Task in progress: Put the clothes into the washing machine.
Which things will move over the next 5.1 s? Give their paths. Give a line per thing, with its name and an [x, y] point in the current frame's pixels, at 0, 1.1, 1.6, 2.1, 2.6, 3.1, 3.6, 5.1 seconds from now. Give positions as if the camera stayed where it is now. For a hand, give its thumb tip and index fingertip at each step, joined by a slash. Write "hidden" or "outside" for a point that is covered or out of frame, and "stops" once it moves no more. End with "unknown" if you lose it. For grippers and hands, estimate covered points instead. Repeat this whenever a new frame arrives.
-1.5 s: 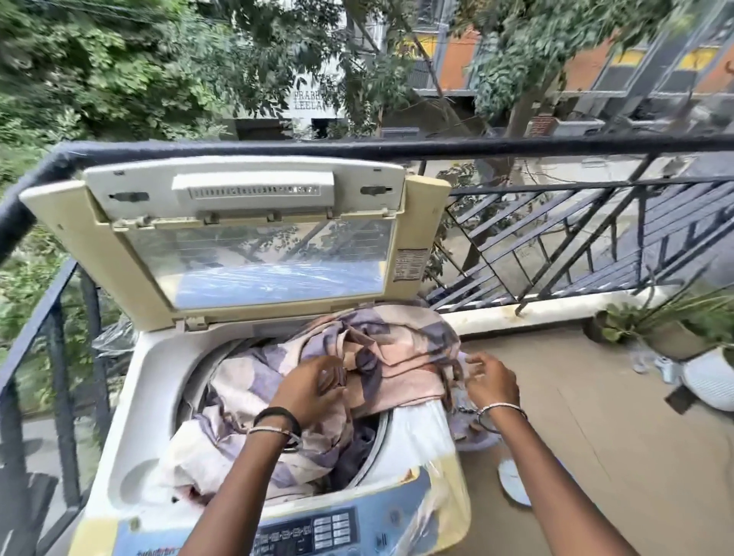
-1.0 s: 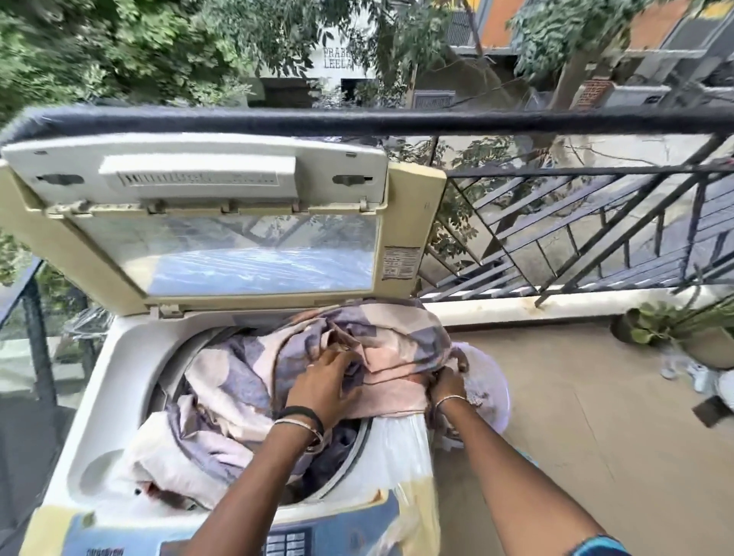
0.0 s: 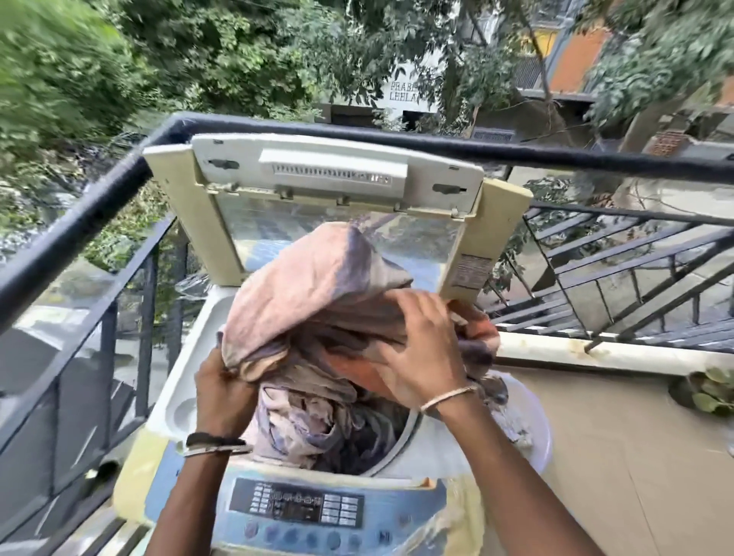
pink and purple patterned sheet: [333, 327] [354, 389] [360, 392] [328, 395] [300, 398] stops
light grey cloth: [513, 426] [513, 426] [513, 426] [513, 426] [513, 426] [513, 426] [513, 426] [492, 409]
left hand: [283, 353]/[263, 332] [265, 418]/[263, 398] [332, 421]/[309, 366] [301, 393]/[283, 372] [381, 379]/[379, 370] [565, 416]/[562, 414] [568, 420]/[574, 419] [493, 415]/[487, 412]
right hand: [372, 343]/[386, 294] [383, 384]/[387, 375] [447, 395]/[440, 377] [339, 401]/[344, 391] [404, 383]/[400, 378] [620, 454]/[609, 449] [624, 457]/[615, 460] [527, 415]/[528, 414]

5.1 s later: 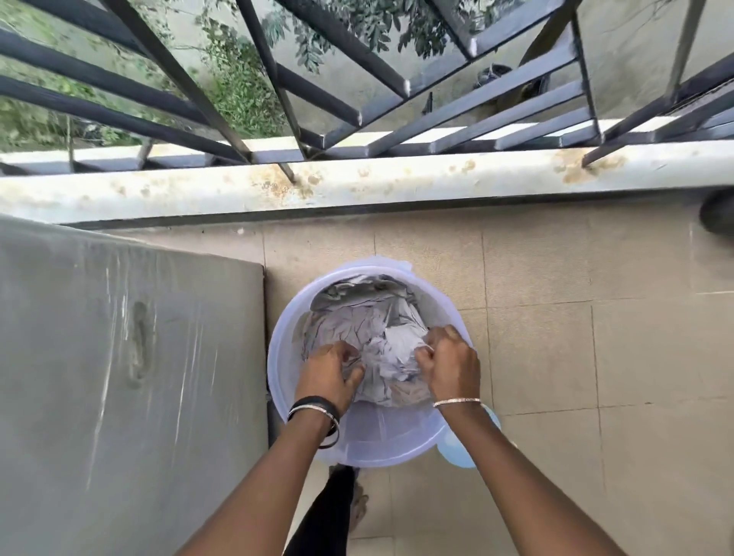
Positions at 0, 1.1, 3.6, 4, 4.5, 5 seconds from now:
left hand: [358, 364]/[352, 354] outside unknown

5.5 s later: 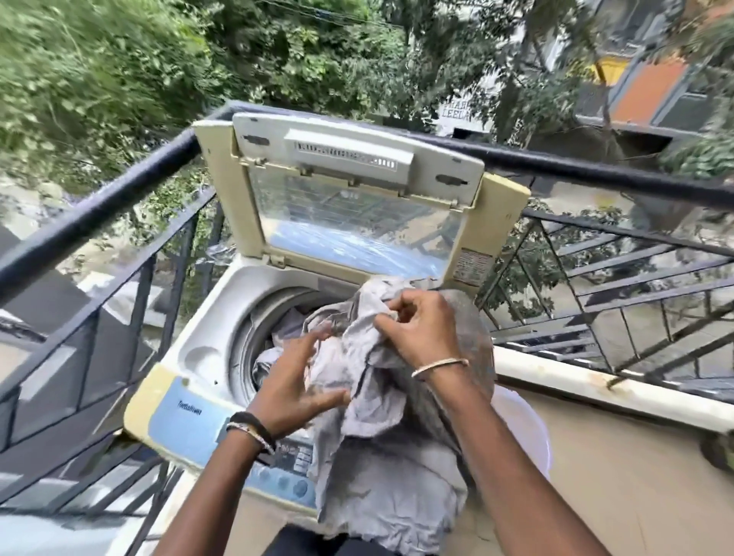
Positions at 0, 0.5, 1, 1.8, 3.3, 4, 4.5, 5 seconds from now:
light grey cloth: [384, 407] [374, 387] [388, 403] [347, 333] [334, 363] stops
left hand: [355, 397]/[337, 325] [298, 346]/[299, 324] [307, 377]/[321, 369] [295, 311]/[302, 264] [306, 361]/[313, 346] [312, 352]/[319, 345] [363, 370]/[365, 356] [532, 454]/[523, 427]
right hand: [375, 319]/[382, 312] [308, 327]/[315, 324] [435, 429]/[468, 371] [312, 306]/[310, 291] [309, 404]/[348, 346] [343, 381]/[351, 370] [368, 367]/[376, 359] [589, 491]/[589, 484]

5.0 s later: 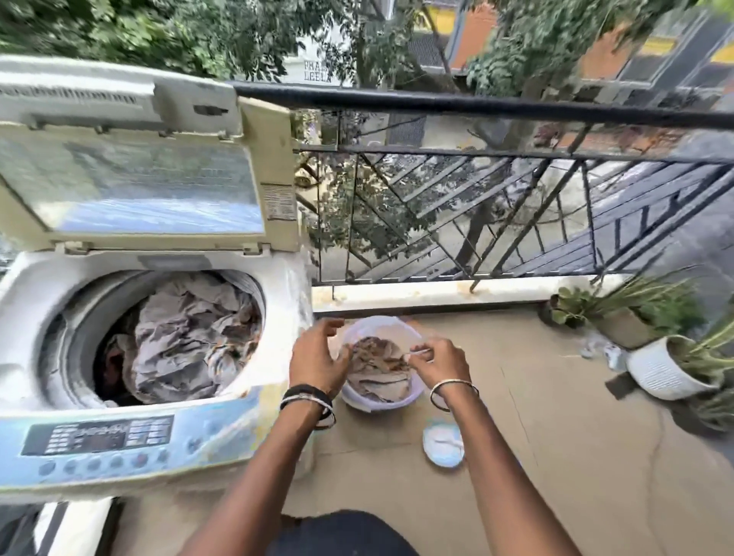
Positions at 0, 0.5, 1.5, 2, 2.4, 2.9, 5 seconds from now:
large brown sheet: [377, 368] [377, 368] [382, 354] [376, 364] [385, 338] [420, 301] hidden
left hand: [351, 345]/[344, 327] [409, 341]/[402, 331] [376, 363]/[367, 358] [377, 378]/[365, 370] [381, 363]/[372, 349] [408, 331]/[382, 301] unknown
right hand: [408, 359]/[410, 355] [448, 364]/[449, 364] [396, 373]/[408, 365] [394, 373]/[400, 375] [405, 344]/[410, 351] [437, 265]/[442, 267] unknown

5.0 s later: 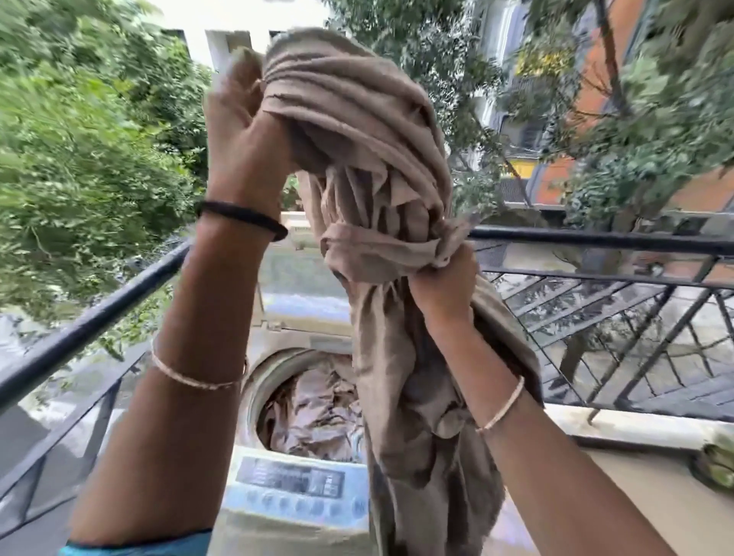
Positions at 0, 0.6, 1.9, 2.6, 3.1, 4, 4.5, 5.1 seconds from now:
large brown sheet: hidden [301, 257] [380, 415] [366, 416] [351, 415] [358, 417] [350, 418] [341, 438]

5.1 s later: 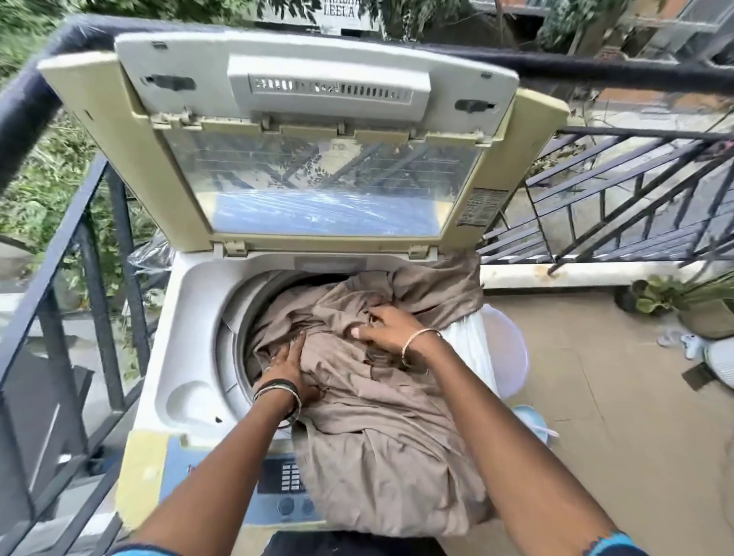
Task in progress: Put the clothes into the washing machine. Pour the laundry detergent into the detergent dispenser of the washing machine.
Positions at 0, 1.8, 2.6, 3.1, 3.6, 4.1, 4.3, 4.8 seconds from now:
large brown sheet: [367, 384] [330, 357] [332, 359] [332, 370] [332, 362] [316, 352] stops
left hand: [323, 387]/[301, 329] [338, 386]/[320, 322] [311, 388]/[315, 331] [325, 398]/[309, 380] [338, 373]/[329, 369] [409, 353]/[402, 351] [498, 376]/[496, 377] [698, 453]/[701, 456]
right hand: [352, 332]/[367, 328] [350, 359]/[361, 348] [359, 357]/[364, 315] [360, 391]/[374, 379] [372, 386]/[380, 371] [427, 365]/[423, 366] [502, 380]/[499, 384] [711, 475]/[706, 473]

